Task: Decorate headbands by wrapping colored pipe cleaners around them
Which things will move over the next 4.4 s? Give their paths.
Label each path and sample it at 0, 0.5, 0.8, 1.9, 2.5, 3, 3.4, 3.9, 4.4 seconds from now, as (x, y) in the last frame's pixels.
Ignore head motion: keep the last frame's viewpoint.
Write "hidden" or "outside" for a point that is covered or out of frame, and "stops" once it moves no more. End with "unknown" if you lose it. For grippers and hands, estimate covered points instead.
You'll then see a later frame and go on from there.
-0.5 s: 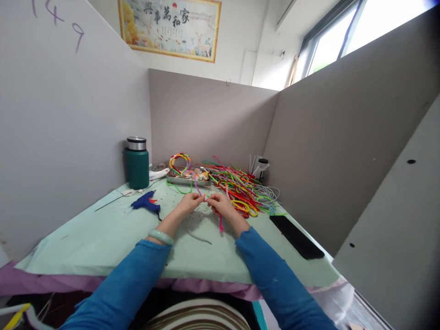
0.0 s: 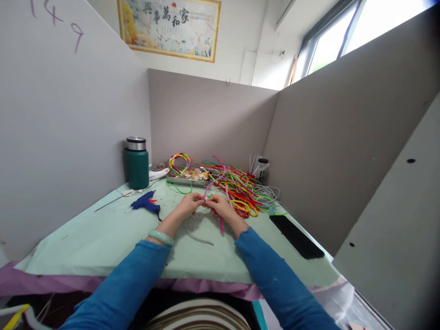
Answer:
light purple pipe cleaner: (210, 183) (207, 180) (210, 181) (215, 187) (217, 190) (219, 190) stops

